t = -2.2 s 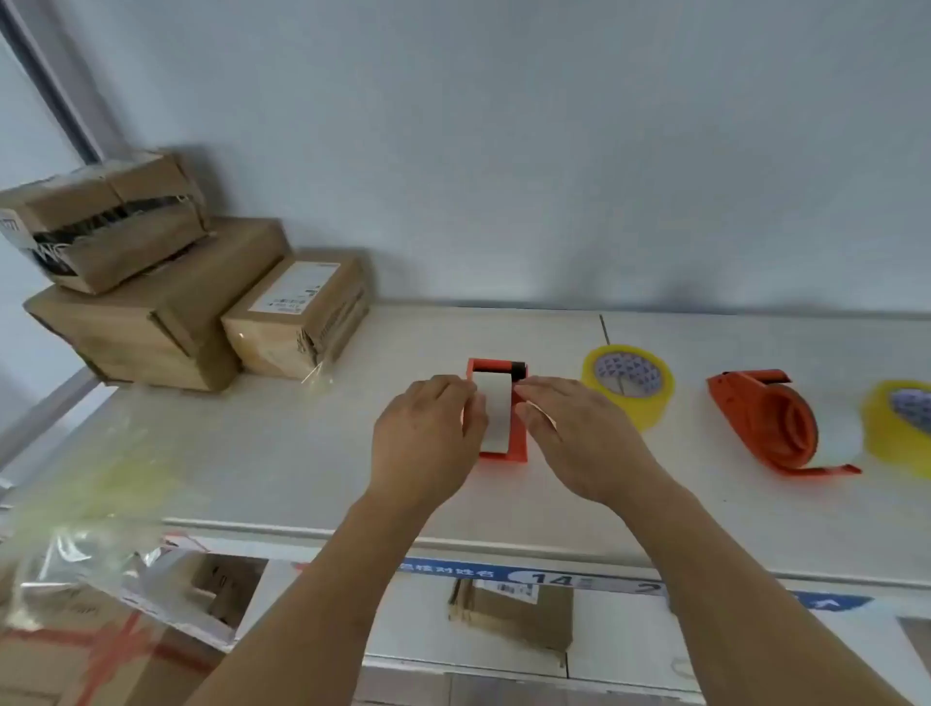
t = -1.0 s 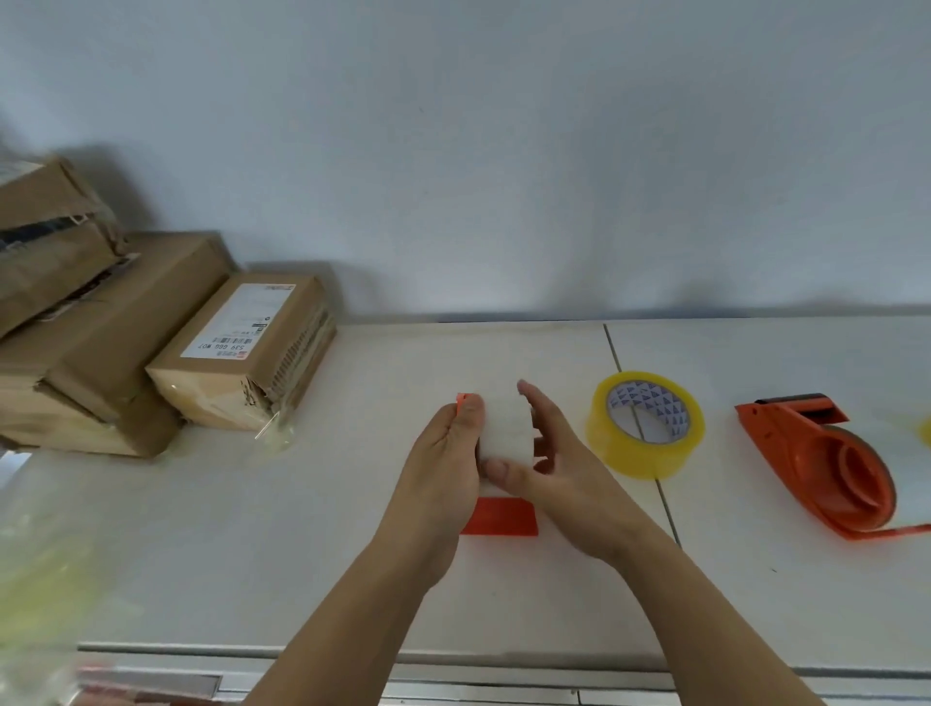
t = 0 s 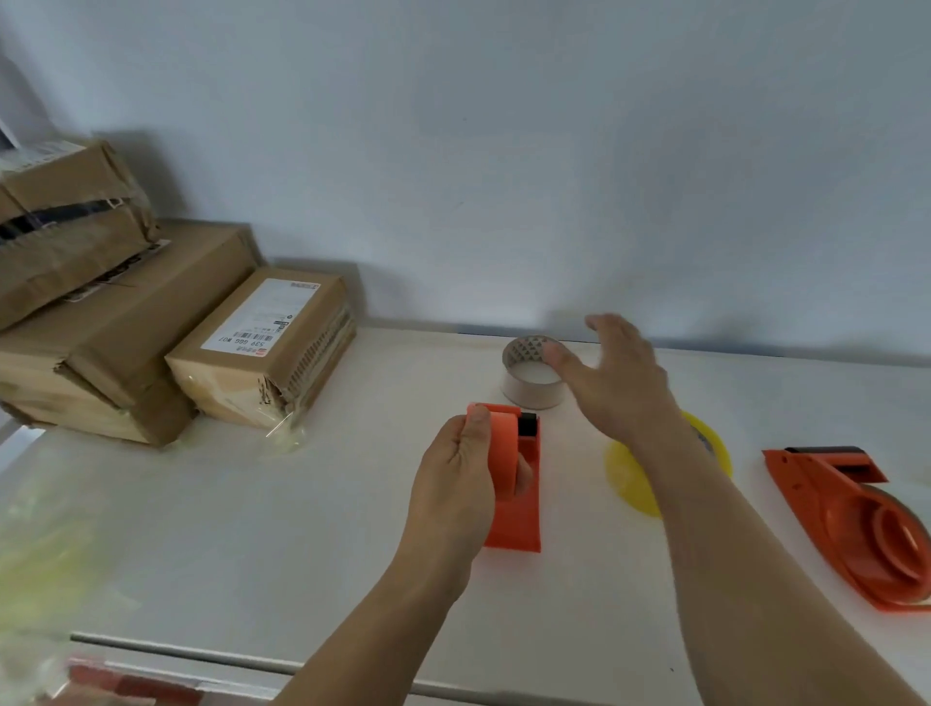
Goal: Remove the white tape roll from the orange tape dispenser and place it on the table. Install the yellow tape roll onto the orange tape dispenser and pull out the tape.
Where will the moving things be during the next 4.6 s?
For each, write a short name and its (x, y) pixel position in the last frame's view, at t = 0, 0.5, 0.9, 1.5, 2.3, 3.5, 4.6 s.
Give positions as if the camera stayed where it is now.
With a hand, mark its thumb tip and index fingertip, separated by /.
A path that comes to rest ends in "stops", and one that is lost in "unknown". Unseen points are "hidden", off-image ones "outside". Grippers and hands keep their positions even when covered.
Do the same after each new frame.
orange tape dispenser: (509, 477) (518, 475) (515, 478) (526, 509) (543, 521) (555, 522) (561, 528)
yellow tape roll: (662, 463) (668, 451) (583, 473) (524, 495) (543, 506) (540, 536) (535, 548)
left hand: (471, 401)/(507, 443) (477, 410)/(514, 447) (475, 412)/(519, 434) (478, 426)/(519, 434) (582, 555)/(564, 481) (556, 501)/(555, 503) (543, 502)/(560, 529)
right hand: (552, 342)/(587, 319) (613, 451)/(622, 472) (619, 436)/(594, 444) (571, 452)/(550, 460) (554, 499)/(544, 500) (591, 455)/(586, 470) (574, 407)/(573, 416)

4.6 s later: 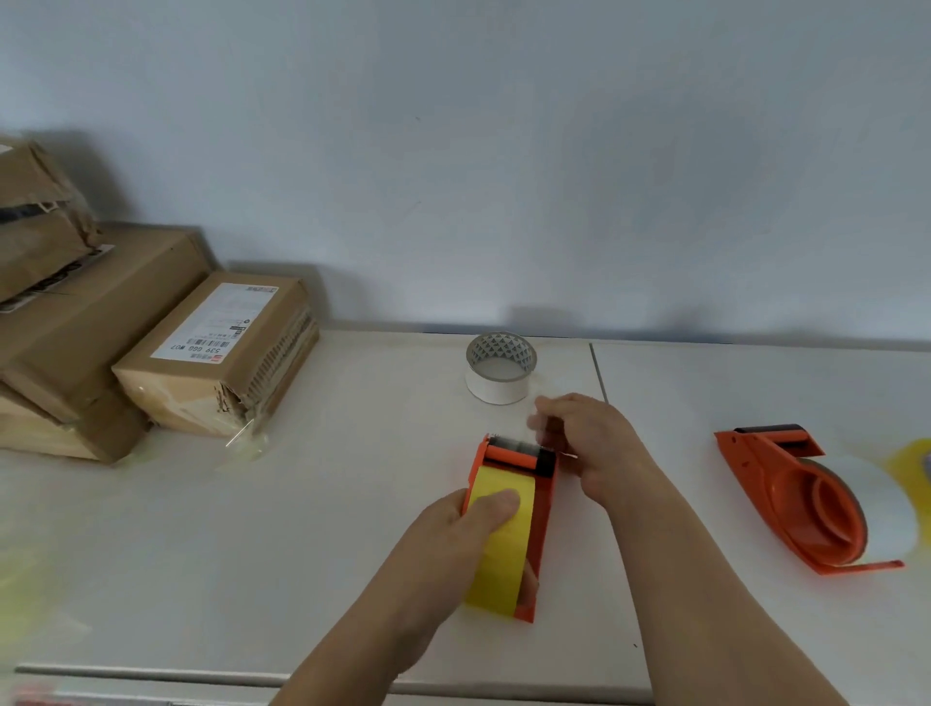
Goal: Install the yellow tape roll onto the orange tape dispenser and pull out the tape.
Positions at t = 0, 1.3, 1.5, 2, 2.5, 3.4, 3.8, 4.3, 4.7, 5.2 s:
orange tape dispenser: (524, 517) (529, 512) (529, 512) (529, 514) (528, 507) (538, 462) (532, 429) (542, 430) (533, 410) (520, 393)
yellow tape roll: (500, 539) (508, 539) (507, 539) (503, 543) (505, 539) (492, 511) (479, 481) (487, 474) (487, 455) (485, 452)
left hand: (506, 493)/(523, 518) (508, 487)/(520, 511) (528, 472)/(529, 514) (531, 471)/(532, 513) (540, 469)/(521, 497) (507, 459)/(511, 471) (491, 435)/(502, 432) (492, 432)/(508, 432) (483, 408)/(499, 408) (434, 410)/(486, 422)
right hand: (536, 400)/(535, 409) (542, 413)/(539, 431) (535, 400)/(533, 422) (546, 377)/(539, 394) (555, 368)/(550, 384) (531, 400)/(526, 398) (523, 410)/(475, 412) (530, 427)/(485, 421) (570, 435)/(523, 419) (538, 434)/(511, 414)

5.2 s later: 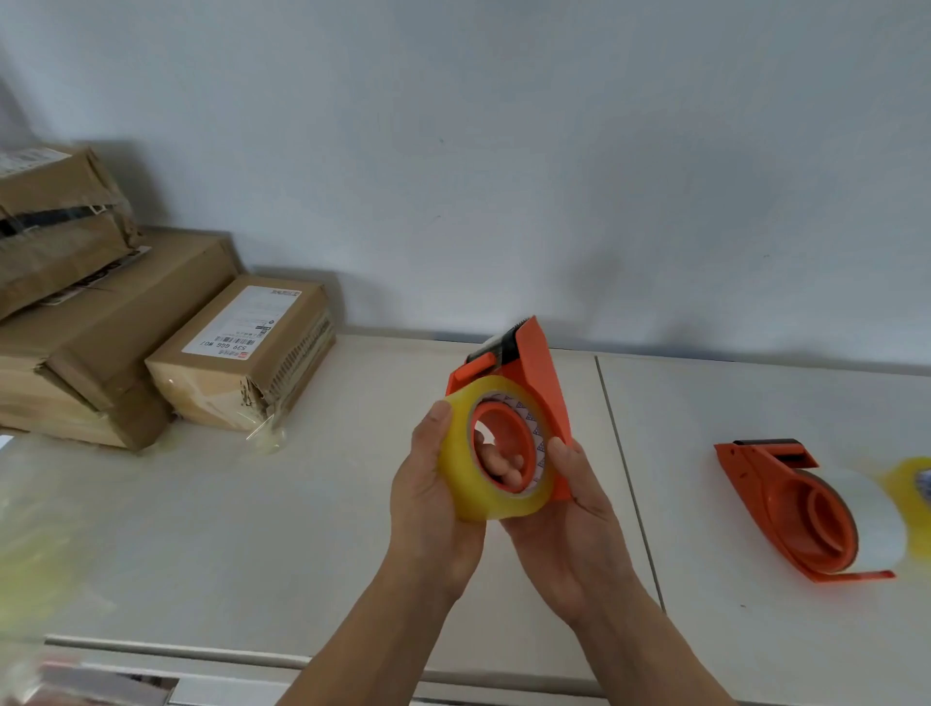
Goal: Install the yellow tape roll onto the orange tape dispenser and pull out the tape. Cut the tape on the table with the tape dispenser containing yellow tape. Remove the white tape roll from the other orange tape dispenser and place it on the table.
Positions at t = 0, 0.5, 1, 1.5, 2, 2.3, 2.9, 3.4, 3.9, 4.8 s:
orange tape dispenser: (527, 400) (502, 400) (471, 457) (476, 466) (488, 480) (488, 484) (528, 517) (472, 475) stops
yellow tape roll: (496, 448) (512, 452) (512, 494) (513, 488) (528, 509) (531, 512) (590, 566) (593, 558) (596, 550) (596, 550)
orange tape dispenser: (790, 508) (790, 508) (790, 508) (790, 508) (790, 508) (790, 508) (790, 508) (790, 508) (813, 506) (813, 593)
white tape roll: (863, 520) (863, 520) (863, 520) (863, 520) (863, 520) (863, 520) (863, 520) (876, 527) (889, 535) (875, 542)
left hand: (451, 406)/(498, 421) (349, 437)/(370, 438) (398, 474)/(398, 476) (390, 501)/(391, 499) (392, 485)/(396, 473) (393, 484)/(396, 471) (434, 479)/(439, 468) (657, 489)/(646, 488) (884, 518)/(854, 507) (841, 463)/(833, 487)
right hand: (546, 433)/(520, 417) (513, 419)/(512, 364) (446, 469)/(455, 414) (424, 459)/(423, 425) (441, 483)/(436, 437) (446, 487)/(446, 443) (486, 525)/(492, 485) (705, 453)/(677, 435) (908, 460)/(863, 441) outside/(835, 491)

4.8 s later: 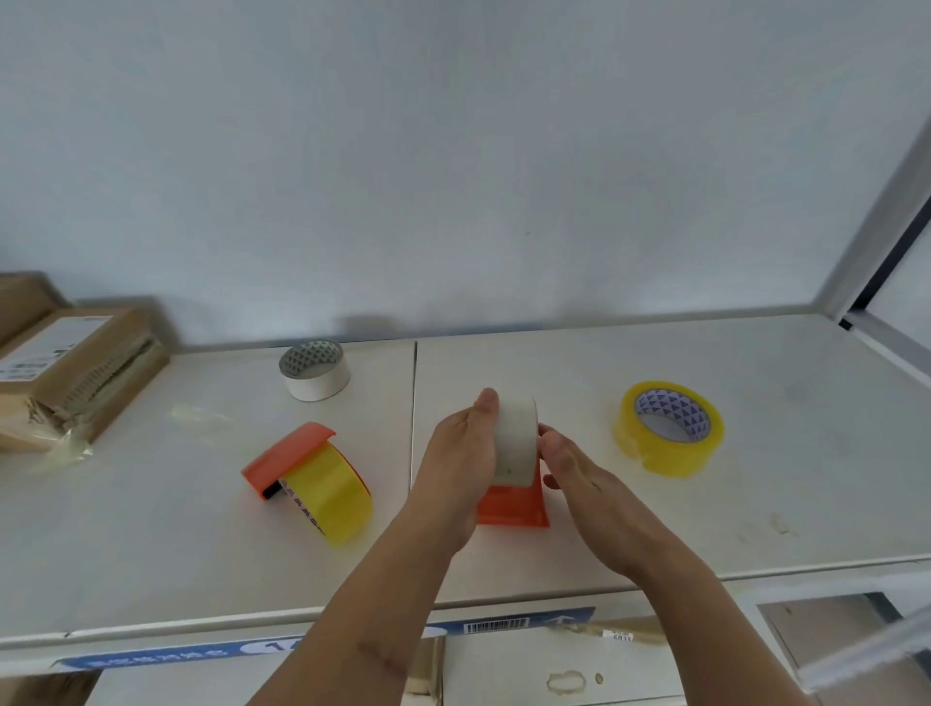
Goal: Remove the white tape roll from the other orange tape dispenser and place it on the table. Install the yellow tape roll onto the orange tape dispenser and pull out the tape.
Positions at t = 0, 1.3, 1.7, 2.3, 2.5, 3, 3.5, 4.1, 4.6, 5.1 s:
orange tape dispenser: (511, 499) (501, 472) (506, 466) (509, 464) (509, 464) (523, 496) (520, 488) (529, 487) stops
white tape roll: (514, 441) (534, 353) (541, 367) stops
yellow tape roll: (669, 426) (669, 426) (669, 426) (652, 429) (617, 435) (533, 462) (510, 475) (514, 484) stops
left hand: (491, 383)/(511, 407) (453, 384)/(512, 439) (460, 386)/(511, 433) (469, 387)/(521, 440) (473, 397)/(512, 429) (492, 412)/(501, 423) (458, 406)/(497, 432) (524, 428)/(529, 458) (519, 435)/(522, 457) (514, 435)/(520, 449)
right hand: (555, 429)/(529, 412) (507, 372)/(546, 325) (557, 354)/(589, 333) (639, 438)/(630, 432) (635, 409)/(630, 416) (552, 432)/(542, 435) (534, 475)/(531, 420) (554, 352)/(533, 377) (555, 399)/(562, 430) (551, 416)/(560, 432)

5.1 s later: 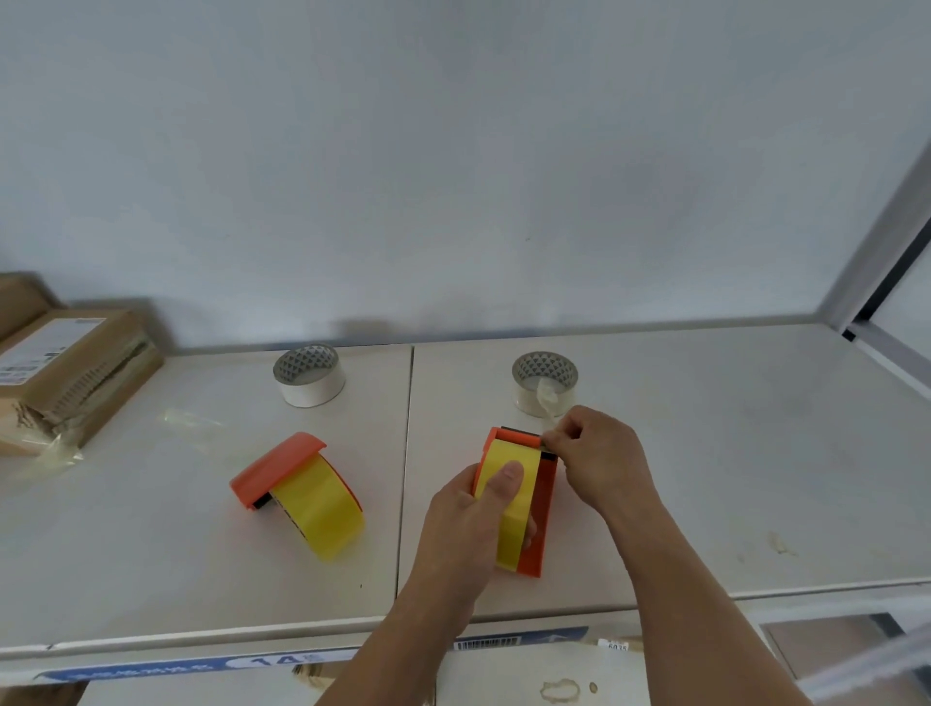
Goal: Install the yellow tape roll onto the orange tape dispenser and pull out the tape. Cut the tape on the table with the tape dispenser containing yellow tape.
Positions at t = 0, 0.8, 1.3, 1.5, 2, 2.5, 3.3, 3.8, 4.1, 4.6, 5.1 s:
orange tape dispenser: (528, 499) (530, 504) (534, 506) (535, 507) (538, 509) (539, 483) (561, 439) (562, 434) (567, 398) (505, 452) (494, 452)
yellow tape roll: (508, 502) (499, 509) (498, 514) (499, 514) (496, 515) (486, 492) (507, 460) (513, 466) (542, 454) (545, 489) (536, 482)
left hand: (508, 450)/(515, 463) (523, 441)/(523, 477) (514, 455)/(518, 478) (515, 455)/(519, 477) (505, 481)/(521, 492) (502, 449)/(501, 441) (511, 423)/(507, 413) (497, 433)/(503, 425) (471, 438)/(484, 463) (446, 466)/(447, 465) (440, 454)/(444, 455)
right hand: (548, 428)/(556, 445) (537, 396)/(538, 399) (622, 385)/(605, 421) (596, 438)/(595, 400) (572, 417)/(560, 407) (577, 437)/(564, 435) (578, 456)/(536, 436) (588, 446)/(542, 422) (576, 414)/(587, 405) (491, 463)/(486, 379) (477, 464)/(489, 408)

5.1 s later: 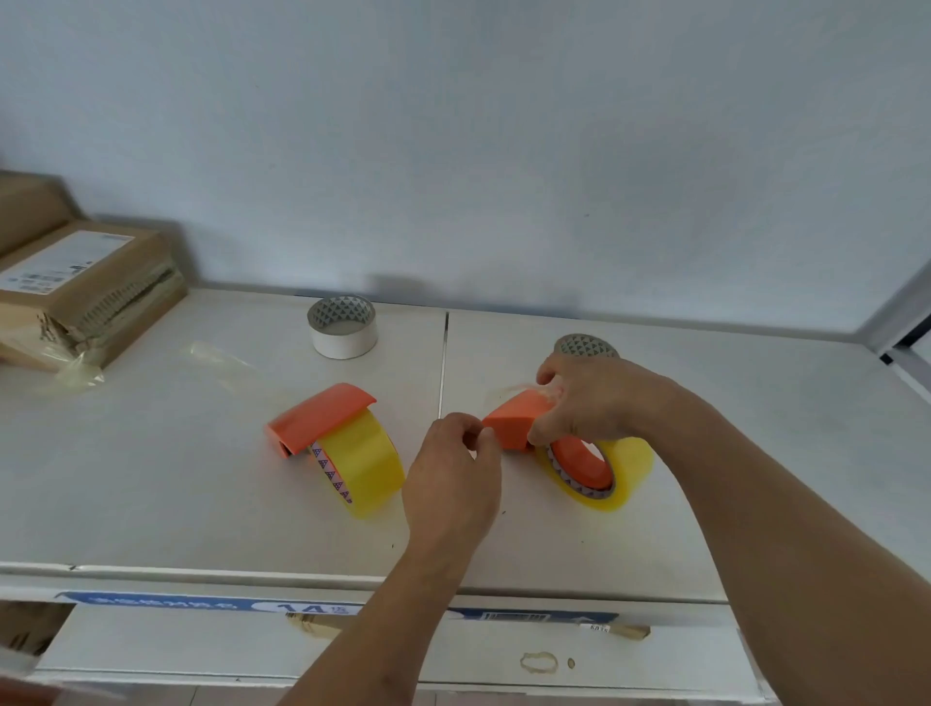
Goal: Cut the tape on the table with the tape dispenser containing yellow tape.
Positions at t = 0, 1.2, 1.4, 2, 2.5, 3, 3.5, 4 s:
orange tape dispenser: (540, 429) (540, 428) (553, 438) (555, 446) (570, 457) (582, 462) (602, 485) (610, 487)
yellow tape roll: (595, 466) (588, 454) (604, 470) (610, 477) (630, 494) (644, 506) (671, 529) (673, 533)
left hand: (486, 425)/(487, 426) (484, 410)/(475, 406) (490, 425)/(477, 421) (473, 437)/(476, 421) (473, 435)/(481, 402) (479, 409)/(489, 387) (502, 418)/(508, 398) (526, 400)/(522, 394)
right hand: (524, 440)/(535, 385) (505, 438)/(549, 407) (518, 451)/(559, 418) (520, 455)/(561, 416) (537, 473)/(583, 433) (551, 481)/(597, 447) (575, 500)/(615, 465) (590, 502)/(586, 443)

